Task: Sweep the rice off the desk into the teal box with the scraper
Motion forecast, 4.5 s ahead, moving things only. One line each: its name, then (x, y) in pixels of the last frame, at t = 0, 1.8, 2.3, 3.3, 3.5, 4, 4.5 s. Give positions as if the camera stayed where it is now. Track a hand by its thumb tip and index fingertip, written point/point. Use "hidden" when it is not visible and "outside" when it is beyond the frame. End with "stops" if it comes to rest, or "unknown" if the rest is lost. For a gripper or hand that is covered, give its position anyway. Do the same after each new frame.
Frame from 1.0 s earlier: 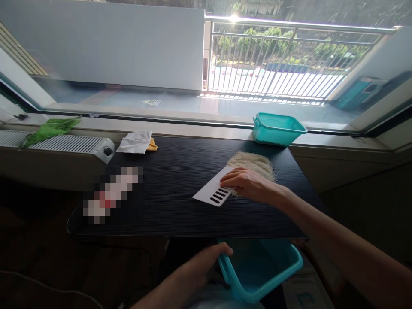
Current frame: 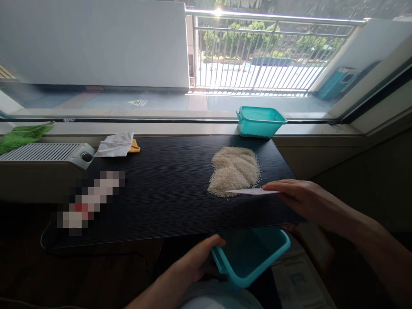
white slotted scraper: (254, 191) (282, 210) (274, 214) (258, 231) (259, 218) (265, 234) (262, 227)
right hand: (276, 189)/(260, 190) (304, 214)/(290, 219) (301, 221)/(281, 220) (288, 235)/(264, 234) (287, 224)/(265, 223) (295, 235)/(271, 235) (290, 232)/(268, 232)

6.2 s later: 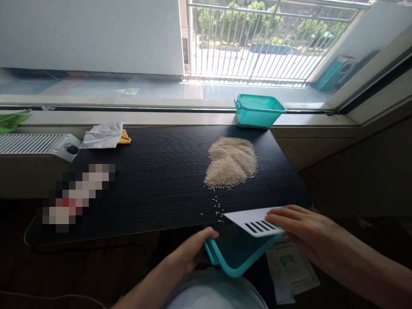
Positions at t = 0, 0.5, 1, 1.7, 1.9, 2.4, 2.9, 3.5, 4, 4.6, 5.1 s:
white slotted scraper: (255, 222) (244, 236) (239, 226) (254, 187) (262, 202) (274, 209) (276, 222) (265, 236) (267, 194) (264, 201) (259, 204)
teal plastic box: (241, 246) (236, 252) (236, 251) (252, 243) (253, 243) (252, 245) (251, 248) (246, 249) (248, 247) stops
left hand: (217, 232)/(218, 236) (211, 236)/(216, 239) (212, 235)/(217, 236) (225, 231)/(227, 234) (226, 230)/(227, 234) unknown
right hand: (284, 226)/(259, 224) (269, 232)/(249, 233) (258, 223)/(242, 227) (276, 189)/(259, 191) (286, 206)/(266, 206) (302, 213)/(278, 210) (309, 227)/(281, 224) (292, 235)/(272, 240) (288, 199)/(271, 199) (291, 208)/(270, 205) (287, 210)/(264, 206)

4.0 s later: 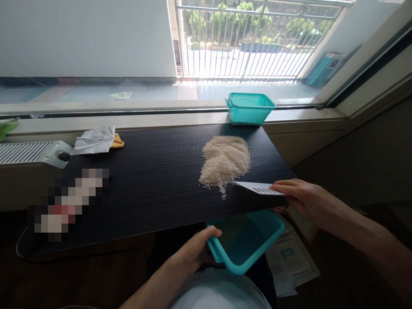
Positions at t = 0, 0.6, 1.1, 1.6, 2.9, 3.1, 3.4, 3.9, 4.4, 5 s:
white slotted scraper: (260, 188) (257, 195) (251, 198) (247, 209) (238, 190) (245, 208) (257, 201) (233, 211) (246, 228) (217, 200)
teal plastic box: (245, 242) (247, 240) (248, 241) (241, 242) (240, 239) (240, 239) (241, 239) (237, 244) (234, 246) (235, 240)
right hand: (280, 191)/(264, 193) (282, 200)/(263, 199) (279, 202)/(257, 200) (272, 215)/(252, 217) (258, 194)/(245, 200) (270, 207)/(251, 208) (279, 206)/(261, 208) (261, 212)/(242, 219) (275, 230)/(247, 226) (240, 200)/(227, 206)

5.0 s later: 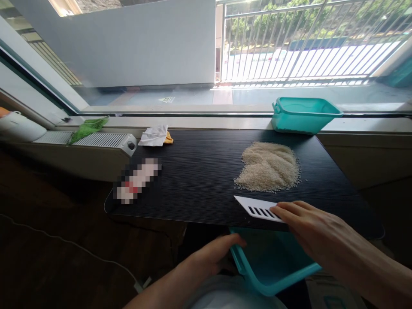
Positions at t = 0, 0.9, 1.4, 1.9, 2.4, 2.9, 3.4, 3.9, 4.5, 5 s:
white slotted scraper: (260, 209) (290, 198) (301, 251) (279, 199) (293, 225) (295, 245) (275, 230) (231, 190) (247, 192) (273, 191)
pile of white rice: (268, 167) (271, 167) (270, 168) (275, 168) (276, 166) (276, 166) (276, 166) (276, 166) (269, 157) (270, 161)
right hand: (290, 217)/(271, 219) (319, 213)/(300, 213) (348, 263)/(310, 251) (310, 208)/(288, 206) (336, 241)/(303, 234) (339, 255)/(304, 248) (308, 239)/(281, 236) (254, 186)/(239, 189) (261, 186)/(248, 194) (302, 182)/(279, 188)

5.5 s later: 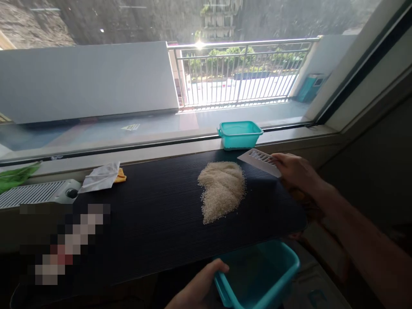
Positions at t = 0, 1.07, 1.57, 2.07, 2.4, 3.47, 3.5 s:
white slotted scraper: (261, 161) (273, 207) (280, 214) (280, 216) (280, 206) (294, 219) (294, 219)
teal plastic box: (257, 276) (269, 270) (271, 268) (269, 267) (268, 266) (271, 268) (271, 268)
left hand: (226, 262)/(225, 264) (240, 253)/(240, 260) (238, 257)/(241, 265) unknown
right hand: (271, 160)/(267, 159) (302, 214)/(285, 216) (300, 221)/(287, 215) (301, 223)/(289, 215) (303, 215)/(292, 208) unknown

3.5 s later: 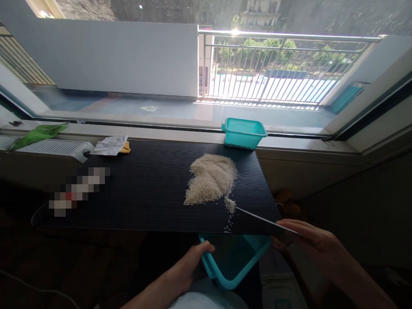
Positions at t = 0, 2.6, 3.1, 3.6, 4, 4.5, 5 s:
white slotted scraper: (267, 221) (243, 241) (239, 241) (238, 232) (256, 187) (247, 223) (257, 182)
teal plastic box: (234, 258) (224, 259) stops
left hand: (212, 245)/(210, 250) (203, 244)/(202, 249) unknown
right hand: (286, 233)/(274, 226) (266, 241)/(253, 240) (262, 242)/(248, 239) (258, 231)/(246, 228) (269, 193)/(262, 193) (267, 231)/(257, 230) (271, 188)/(264, 187)

